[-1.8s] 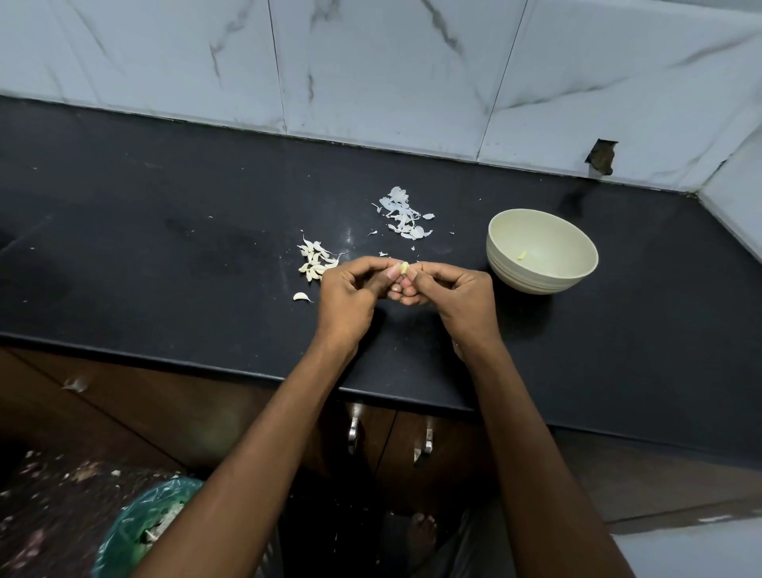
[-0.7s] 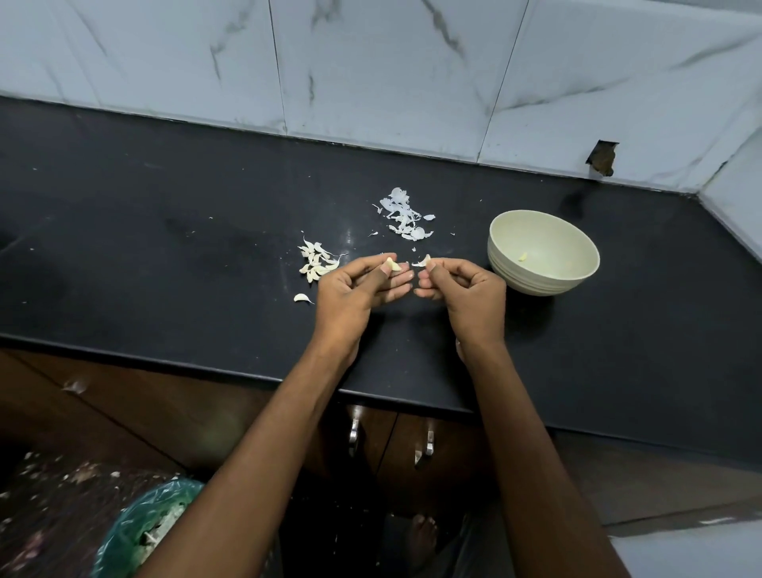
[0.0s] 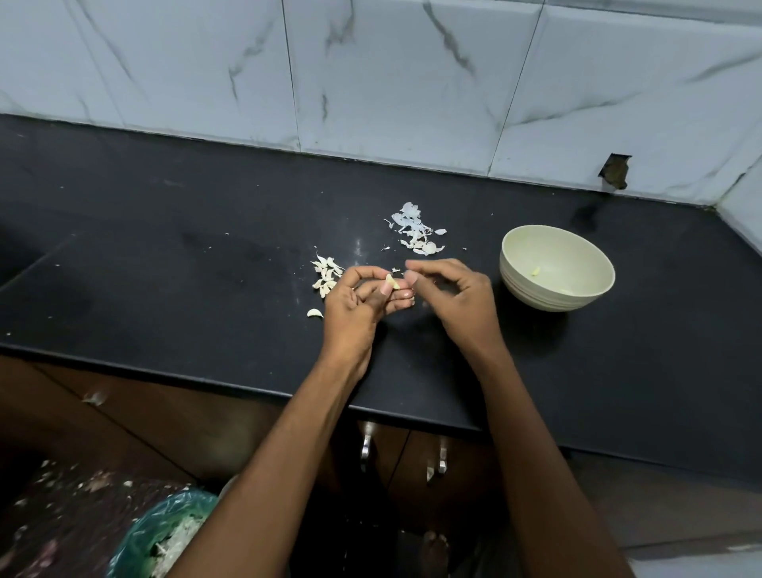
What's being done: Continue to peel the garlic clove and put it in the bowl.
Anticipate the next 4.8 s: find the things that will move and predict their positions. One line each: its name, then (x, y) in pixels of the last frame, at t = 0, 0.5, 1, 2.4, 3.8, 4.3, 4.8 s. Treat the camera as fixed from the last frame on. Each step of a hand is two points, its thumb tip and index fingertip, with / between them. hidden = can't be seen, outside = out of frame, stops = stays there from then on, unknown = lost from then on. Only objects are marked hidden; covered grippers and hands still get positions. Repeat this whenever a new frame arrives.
garlic clove: (392, 281) (399, 290) (402, 289) (407, 290) (396, 288) (407, 294) (589, 277)
left hand: (387, 286)/(387, 279) (393, 290)/(398, 285) (394, 290)/(399, 284) (408, 296)/(414, 282) (389, 282)/(397, 282) (399, 296)/(408, 284) (394, 288)/(386, 264)
right hand: (413, 277)/(410, 264) (406, 293)/(404, 286) (409, 291)/(405, 286) (415, 294)/(411, 290) (450, 291)/(433, 276) (413, 298)/(411, 288) (557, 254)/(558, 252)

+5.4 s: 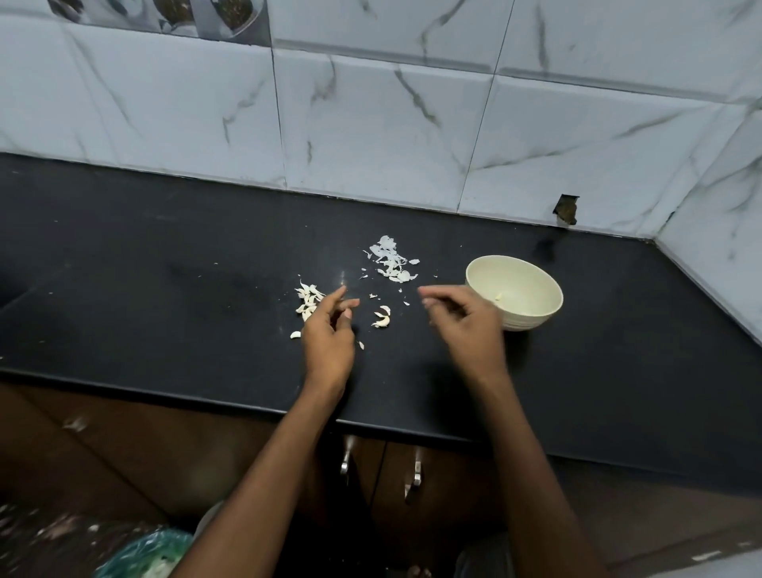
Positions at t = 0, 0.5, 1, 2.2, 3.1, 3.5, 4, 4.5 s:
garlic clove: (382, 322) (382, 314) (388, 311) (392, 307) (390, 308) (386, 310) (385, 312) (383, 318)
left hand: (342, 313)/(343, 290) (361, 318)/(366, 302) (387, 318)/(385, 315) (370, 315)/(369, 309) (379, 311)/(381, 305) (382, 313)/(385, 312) (377, 313)/(382, 312) (378, 322)/(383, 318)
right hand: (429, 303)/(421, 292) (387, 312)/(389, 318) (394, 313)/(391, 303) (395, 316)/(396, 302) (392, 316)/(396, 305) (388, 319)/(392, 308) (388, 323)/(391, 311) (386, 328)/(387, 318)

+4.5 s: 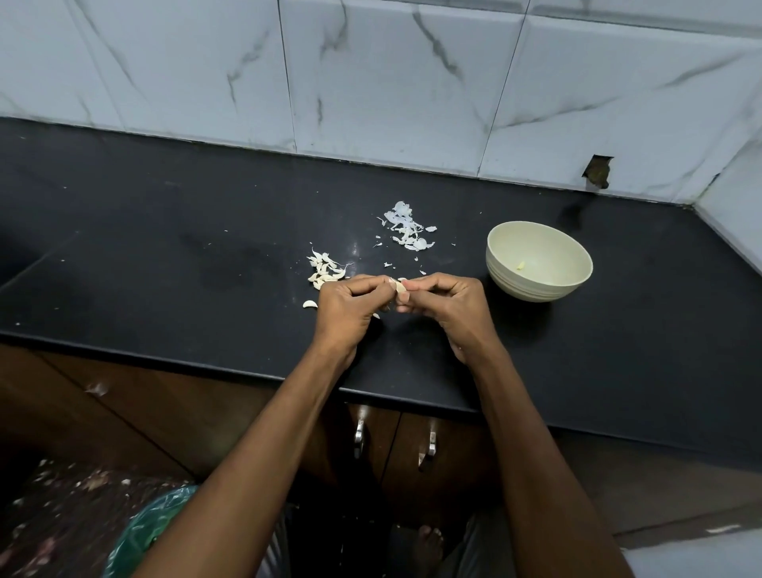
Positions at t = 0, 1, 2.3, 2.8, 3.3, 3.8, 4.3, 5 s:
garlic clove: (399, 287) (399, 285) (420, 273) (407, 276) (402, 280) stops
right hand: (402, 297)/(402, 287) (408, 287)/(402, 280) (422, 277)/(417, 268) (413, 286)/(411, 277) stops

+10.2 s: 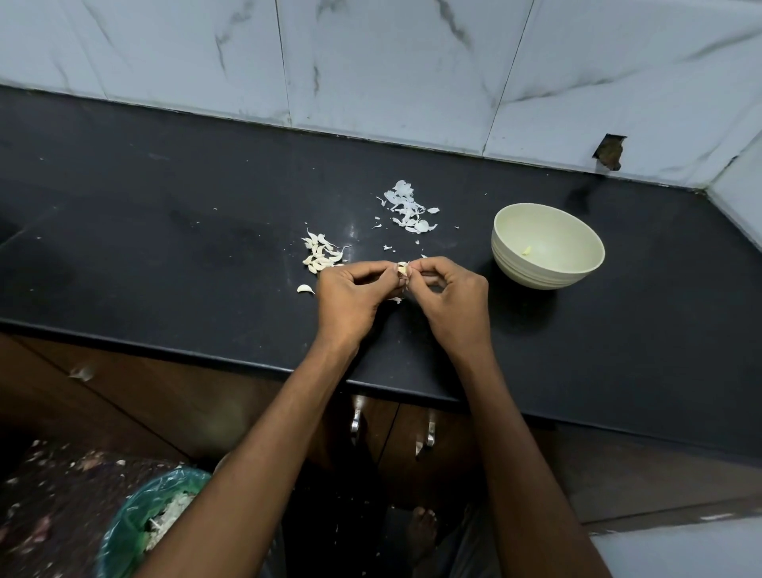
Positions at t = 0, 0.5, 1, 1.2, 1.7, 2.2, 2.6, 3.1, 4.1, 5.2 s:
right hand: (412, 274)/(409, 269) (417, 271)/(416, 268) (424, 266)/(424, 265) (420, 266)/(420, 266) (424, 275)/(421, 258) (407, 273)/(404, 267) (414, 274)/(414, 276) (424, 270)/(424, 267) (416, 265)/(411, 265) (421, 263)/(418, 261)

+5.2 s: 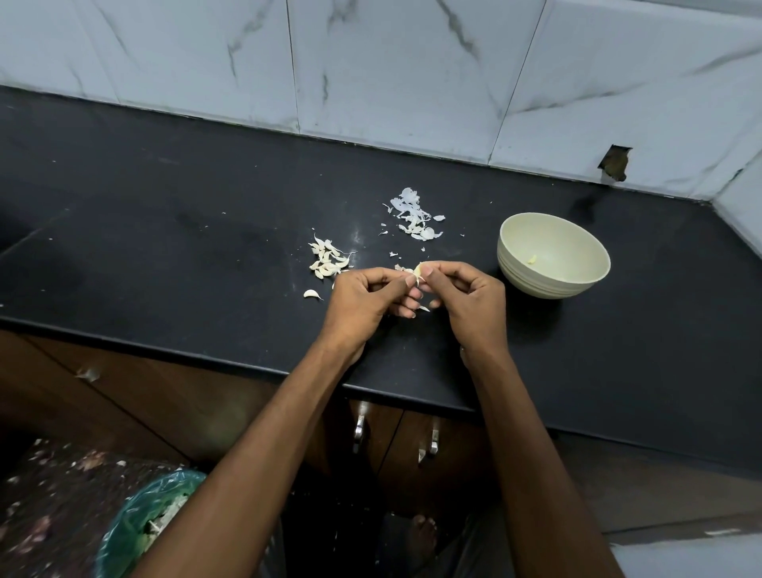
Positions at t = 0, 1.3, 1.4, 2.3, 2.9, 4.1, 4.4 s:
left hand: (409, 281)/(413, 285) (414, 284)/(421, 279) (411, 282)/(416, 280) (405, 284)/(412, 282) (398, 283)/(410, 284) (386, 283)/(394, 283) (390, 277)/(408, 272)
right hand: (427, 271)/(424, 268) (432, 272)/(425, 275) (430, 273)/(424, 277) (420, 277)/(411, 270) (420, 278)/(408, 271) (415, 280)/(412, 271) (429, 273)/(426, 261)

